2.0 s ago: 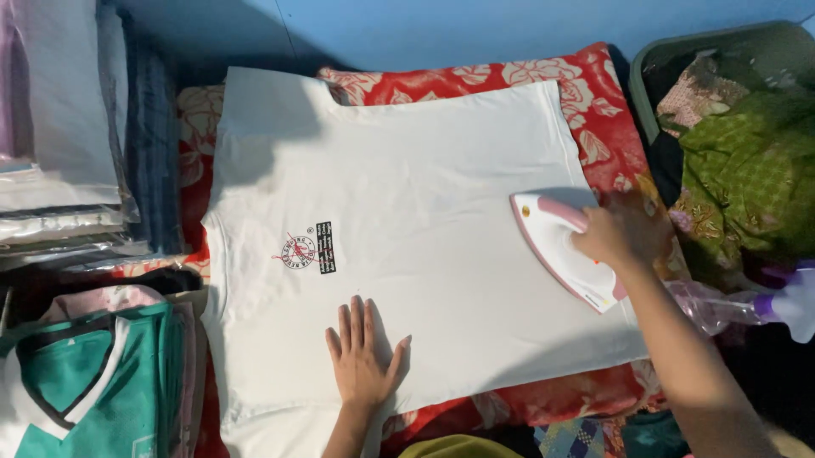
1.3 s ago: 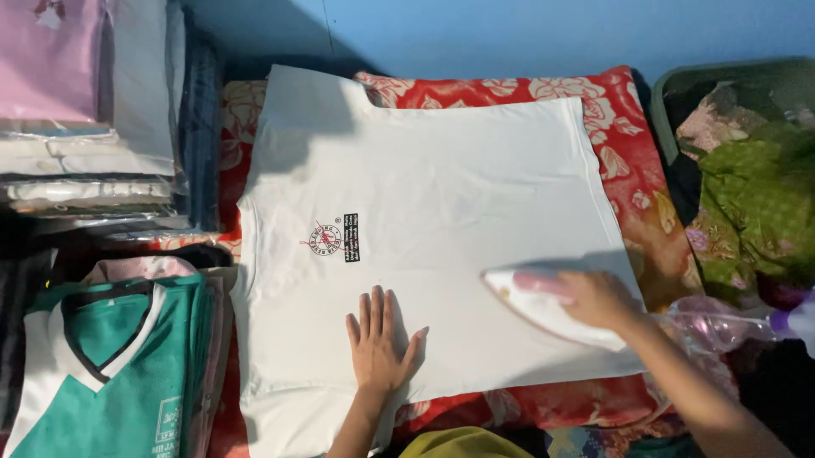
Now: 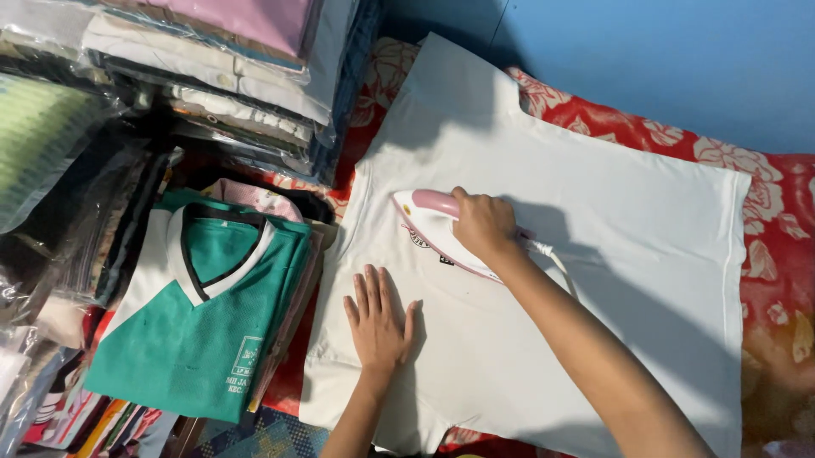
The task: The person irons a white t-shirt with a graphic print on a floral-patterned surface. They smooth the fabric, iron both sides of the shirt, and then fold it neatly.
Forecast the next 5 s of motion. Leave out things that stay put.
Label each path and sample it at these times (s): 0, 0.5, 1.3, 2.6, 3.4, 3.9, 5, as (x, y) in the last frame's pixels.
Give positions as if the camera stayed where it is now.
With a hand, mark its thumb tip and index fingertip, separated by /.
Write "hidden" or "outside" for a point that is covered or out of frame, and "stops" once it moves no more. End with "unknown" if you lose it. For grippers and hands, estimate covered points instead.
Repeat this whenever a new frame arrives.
pink and white clothes iron: (458, 232) (437, 209) (434, 251) (374, 243) (497, 295) (680, 354) (685, 237)
left hand: (418, 303)/(382, 269) (416, 301)/(378, 269) (347, 334)/(335, 285) (317, 344)/(314, 295) (369, 315)/(341, 285) (499, 336)/(483, 291) (502, 350)/(478, 297)
right hand: (464, 215)/(457, 199) (440, 190)/(438, 182) (433, 238)/(443, 214) (360, 225)/(385, 177) (503, 294)/(512, 232) (702, 336)/(727, 341) (719, 218)/(717, 216)

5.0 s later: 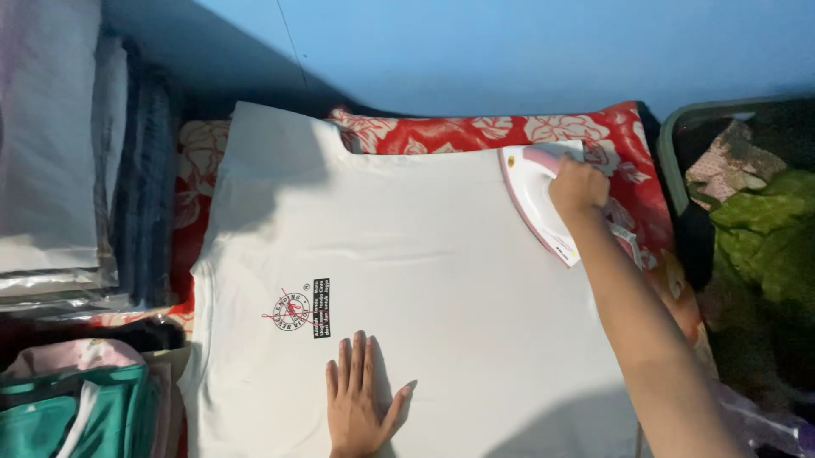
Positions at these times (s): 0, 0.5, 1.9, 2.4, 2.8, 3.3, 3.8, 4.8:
pink and white clothes iron: (553, 200) (549, 194) (532, 252) (515, 244) (532, 187) (567, 183) (585, 188) (484, 223)
left hand: (408, 386)/(367, 341) (407, 383)/(366, 339) (462, 159)/(465, 153) (421, 334)/(401, 296) (431, 331)/(401, 292) (432, 332)/(403, 292) (433, 332)/(403, 292) (433, 354)/(402, 308)
right hand: (571, 174)/(570, 172) (560, 174)/(565, 165) (567, 144)/(584, 121) (485, 235)/(500, 219) (504, 177)/(529, 167) (547, 142)/(583, 158) (574, 143)/(606, 157) (453, 215)/(479, 209)

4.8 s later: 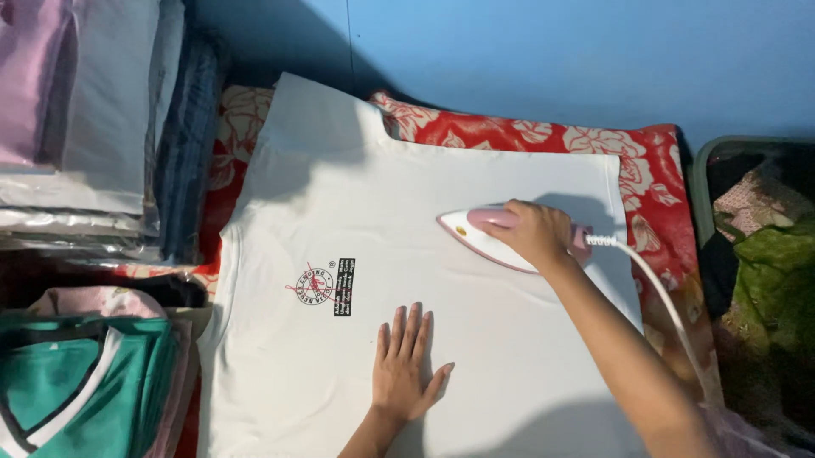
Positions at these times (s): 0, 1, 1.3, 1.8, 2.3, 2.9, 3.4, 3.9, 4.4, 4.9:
pink and white clothes iron: (514, 238) (416, 224) (452, 211) (480, 178) (426, 177) (332, 177) (300, 185) (312, 180) (307, 173) (319, 187)
left hand: (450, 362)/(425, 312) (442, 379)/(418, 326) (408, 355)/(367, 313) (380, 326)/(328, 296) (380, 321)/(328, 291) (327, 275)/(295, 248) (270, 243)/(236, 219) stops
right hand: (486, 225)/(514, 223) (376, 210)/(404, 195) (419, 197)/(448, 185) (445, 146)/(477, 141) (388, 162)/(418, 146) (291, 165)/(320, 153) (247, 182)/(286, 165) (265, 170)/(306, 156) (255, 163)/(299, 149) (274, 181)/(311, 167)

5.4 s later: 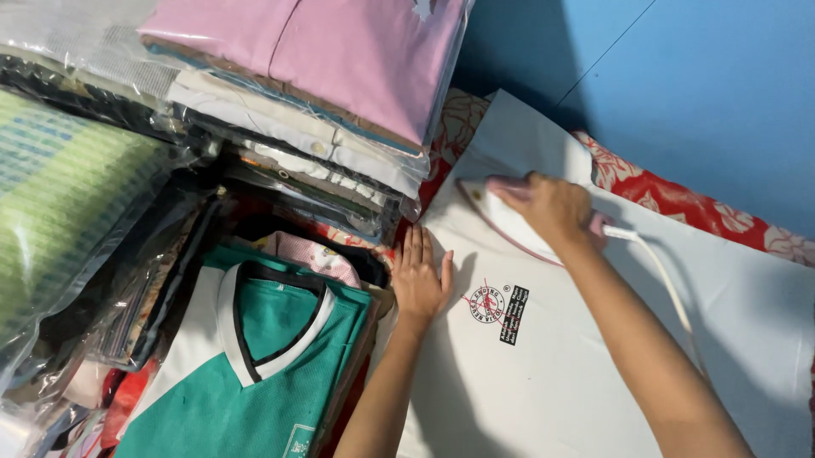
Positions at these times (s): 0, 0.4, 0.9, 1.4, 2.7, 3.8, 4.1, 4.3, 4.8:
pink and white clothes iron: (526, 218) (572, 278) (488, 302) (448, 321) (515, 344) (665, 431) outside (648, 444) (614, 403)
left hand: (452, 251)/(425, 229) (439, 259)/(425, 230) (403, 253)/(413, 235) (399, 268)/(398, 246) (393, 271)/(388, 267) (455, 336)/(443, 289) (463, 339)/(449, 290) (453, 331)/(444, 290) (452, 329)/(445, 290)
right hand: (498, 197)/(534, 196) (546, 272)/(572, 257) (475, 268)/(500, 251) (442, 282)/(455, 252) (520, 305)/(534, 275) (672, 402)/(686, 383) (776, 450)/(799, 456) (644, 417)/(657, 395) (603, 382)/(606, 353)

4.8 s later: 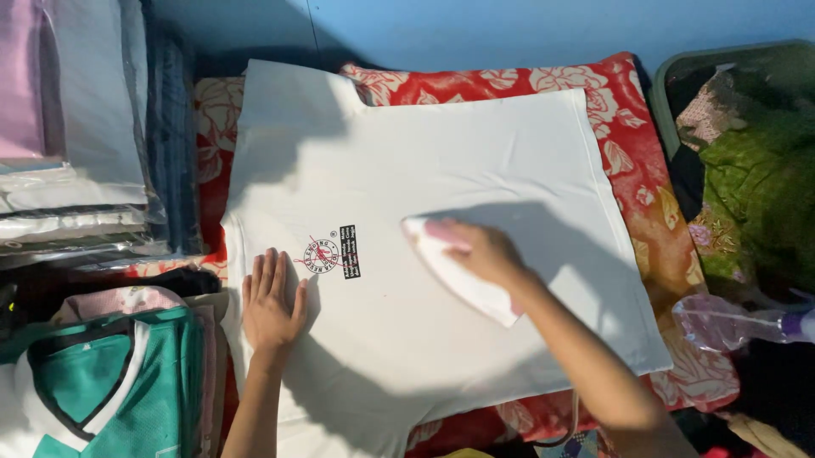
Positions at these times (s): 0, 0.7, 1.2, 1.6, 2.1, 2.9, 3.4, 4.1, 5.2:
pink and white clothes iron: (467, 267) (428, 253) (514, 180) (534, 185) (443, 169) (521, 231) (486, 280) (600, 308) (689, 228)
right hand: (449, 255)/(447, 230) (412, 243)/(404, 220) (503, 159)/(510, 134) (524, 168)/(525, 136) (424, 158)/(417, 130) (509, 226)/(498, 195) (468, 289)/(453, 256) (584, 288)/(594, 257) (601, 313)/(600, 279)

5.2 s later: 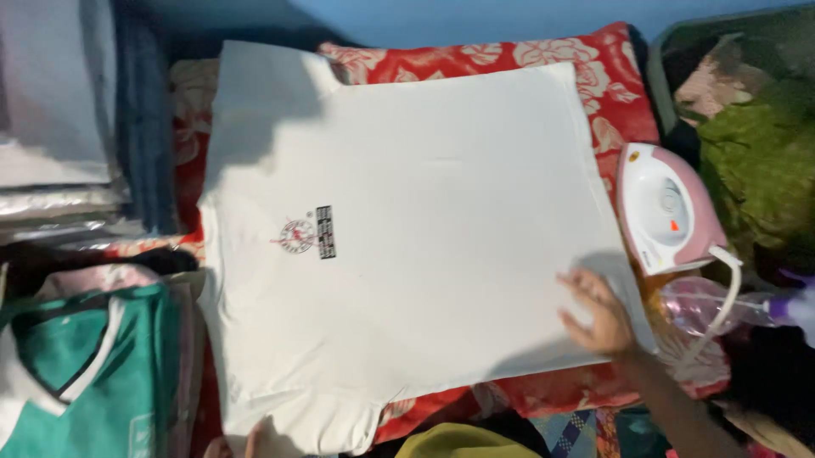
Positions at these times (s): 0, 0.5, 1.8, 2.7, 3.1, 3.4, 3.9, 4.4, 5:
white t-shirt with graphic print: (405, 233) (410, 247) (394, 203) (398, 205) (397, 206) (400, 218) stops
right hand: (567, 303)/(565, 270) (596, 366)/(588, 333) (590, 233)/(618, 229) (602, 232)/(610, 234) (577, 242)/(601, 218) (472, 285)/(476, 246) (590, 293)/(571, 258) (619, 310)/(595, 276) (324, 310)/(297, 305)

